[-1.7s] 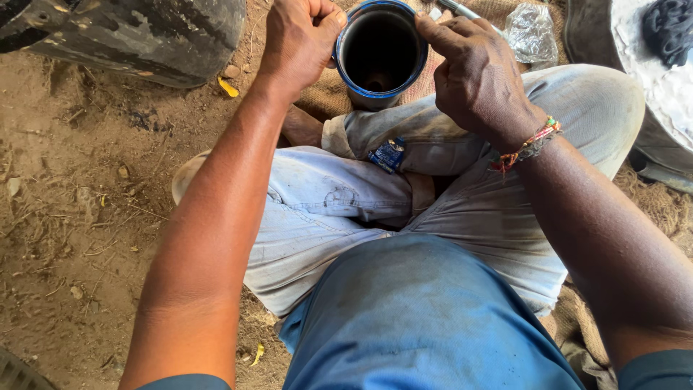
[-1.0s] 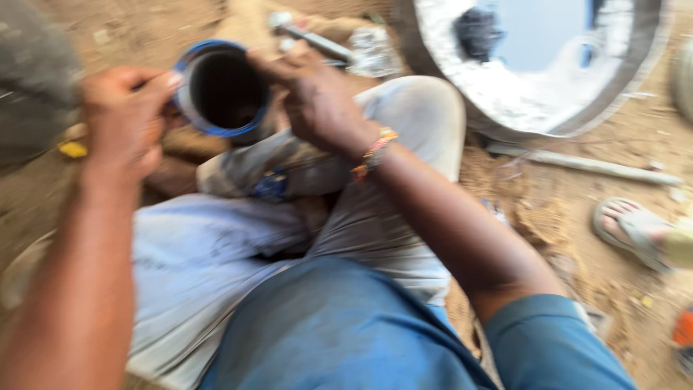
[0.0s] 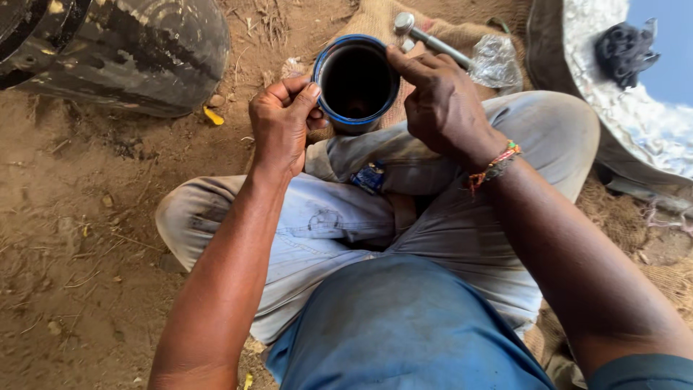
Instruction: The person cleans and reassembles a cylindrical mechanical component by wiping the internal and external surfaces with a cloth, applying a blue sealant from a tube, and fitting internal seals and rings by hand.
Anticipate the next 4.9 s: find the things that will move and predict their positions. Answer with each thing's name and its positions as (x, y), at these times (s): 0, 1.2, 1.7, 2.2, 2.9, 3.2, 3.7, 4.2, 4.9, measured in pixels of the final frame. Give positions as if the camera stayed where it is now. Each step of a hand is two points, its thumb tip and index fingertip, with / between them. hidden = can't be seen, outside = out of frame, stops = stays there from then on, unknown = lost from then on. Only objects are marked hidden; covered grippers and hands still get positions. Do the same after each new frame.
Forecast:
grey cloth rag: (637, 316) (637, 316) (637, 316) (637, 316) (637, 316) (637, 316) (637, 316) (617, 323) outside
left hand: (314, 88)/(316, 81) (329, 105)/(318, 82) (330, 104)/(319, 82) (335, 107)/(319, 80) (328, 113)/(314, 91) (287, 112)/(293, 97) unknown
right hand: (417, 95)/(390, 51) (420, 95)/(394, 49) (417, 96)/(393, 49) (417, 94)/(395, 46) (420, 88)/(400, 36) (481, 62)/(485, 24) outside (618, 355)/(614, 332) outside

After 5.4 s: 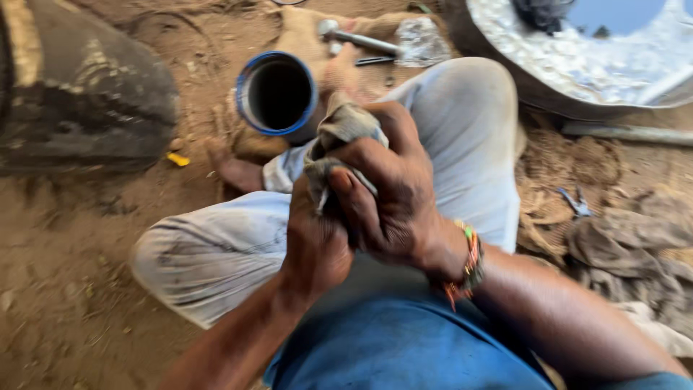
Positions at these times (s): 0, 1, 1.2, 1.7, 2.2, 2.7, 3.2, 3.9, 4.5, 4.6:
grey cloth rag: (341, 146) (238, 286) (199, 247) (219, 193) (185, 156) (244, 144) (256, 120) stops
blue sealant tube: (328, 177) (328, 177) (328, 177) (328, 177) (328, 177) (321, 160) (312, 138) (349, 16) (337, 19) (334, 19)
left hand: (355, 176)/(355, 161) (241, 278)/(266, 258) (264, 275)/(276, 254) (245, 233)/(234, 215) (147, 141)/(171, 147) (223, 125)/(229, 135) (225, 123)/(223, 115) (320, 40)/(303, 54) (313, 48)/(303, 49) (313, 48)/(303, 49)
right hand: (352, 175)/(341, 168) (269, 306)/(255, 224) (241, 297)/(197, 235) (231, 216)/(237, 201) (333, 171)/(328, 164) (319, 184)/(325, 181) (329, 140)/(325, 127) (352, 11)/(358, 10) (342, 16)/(345, 18) (339, 16)/(343, 20)

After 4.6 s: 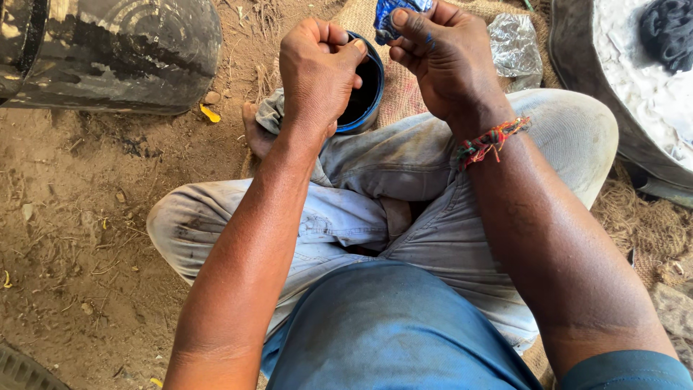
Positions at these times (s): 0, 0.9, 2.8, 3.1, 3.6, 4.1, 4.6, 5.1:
blue sealant tube: (396, 16) (378, 28) (423, 37) (389, 70) (376, 103) stops
left hand: (362, 41)/(349, 40) (362, 42)/(349, 42) (352, 28)/(344, 8) (350, 49)/(355, 25) (352, 39)/(350, 31) (355, 34)/(350, 15) (360, 38)/(353, 16) (361, 43)/(356, 28)
right hand: (403, 14)/(407, 17) (386, 19)/(392, 23) (420, 25)/(426, 25) (405, 62)/(409, 43) (396, 41)/(401, 31) (377, 56)/(376, 58) stops

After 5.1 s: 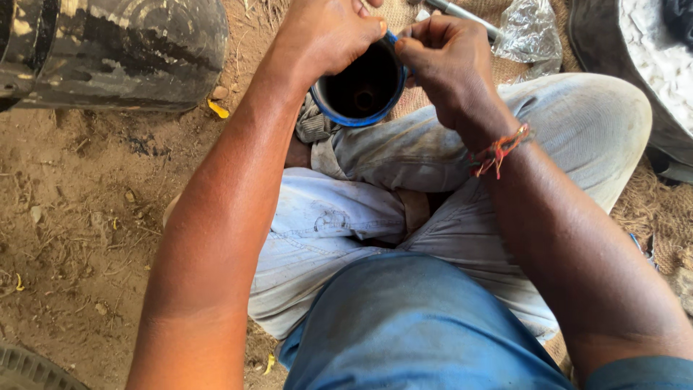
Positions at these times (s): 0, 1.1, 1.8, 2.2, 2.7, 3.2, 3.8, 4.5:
left hand: (379, 27)/(374, 11) (373, 23)/outside (376, 26)/(366, 0) (368, 28)/(360, 2) outside/(348, 20) (306, 28)/(306, 24) (311, 44)/(312, 42) (297, 72)/(307, 51)
right hand: (397, 40)/(399, 45) (444, 62)/(404, 39) (446, 74)/(394, 50) (455, 50)/(429, 8) (425, 51)/(413, 6) (414, 47)/(396, 10) (354, 73)/(318, 36) (345, 76)/(317, 44)

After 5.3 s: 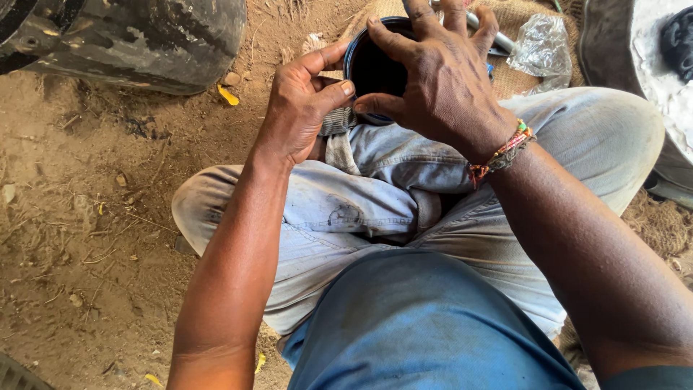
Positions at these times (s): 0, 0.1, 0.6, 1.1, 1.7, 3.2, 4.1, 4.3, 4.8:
grey cloth rag: (338, 119) (338, 119) (338, 119) (338, 119) (333, 122) (359, 238) (344, 24) stops
left hand: (350, 86)/(355, 47) (350, 88)/(354, 47) (343, 82)/(350, 48) (318, 76)/(319, 57) (311, 93)/(319, 106) (343, 255)/(324, 226) outside outside outside/(394, 3)
right hand: (361, 111)/(370, 25) (363, 112)/(371, 26) (357, 72)/(368, 20) (418, 17)/outside (564, 24)/(519, 8) (383, 290)/(347, 287) outside (453, 16)/(442, 26) (435, 20)/(433, 30)

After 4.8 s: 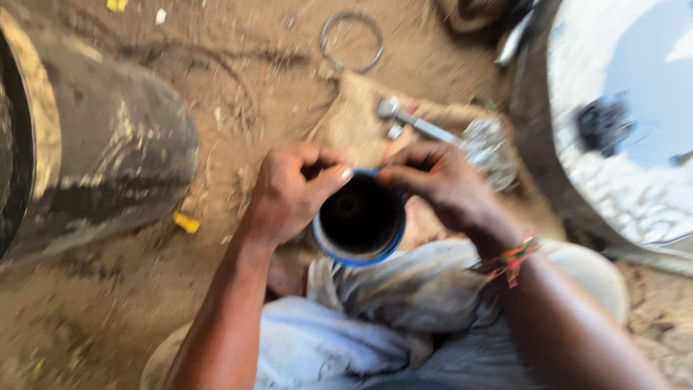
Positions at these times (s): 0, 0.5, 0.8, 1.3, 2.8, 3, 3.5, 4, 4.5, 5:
left hand: (344, 173)/(345, 171) (357, 180)/(350, 172) (350, 171)/(345, 166) (352, 170)/(346, 170) (357, 177)/(344, 178) (355, 178)/(344, 178) (326, 191)/(325, 185) (310, 208)/(308, 193) (313, 206)/(311, 193) (316, 194)/(319, 178)
right hand: (386, 177)/(385, 180) (382, 180)/(383, 181) (382, 178)/(385, 180) (382, 174)/(385, 177) (392, 177)/(388, 179) (390, 182)/(390, 183) (403, 181)/(400, 188) (402, 181)/(401, 184) (403, 181)/(404, 183) (386, 168)/(381, 163)

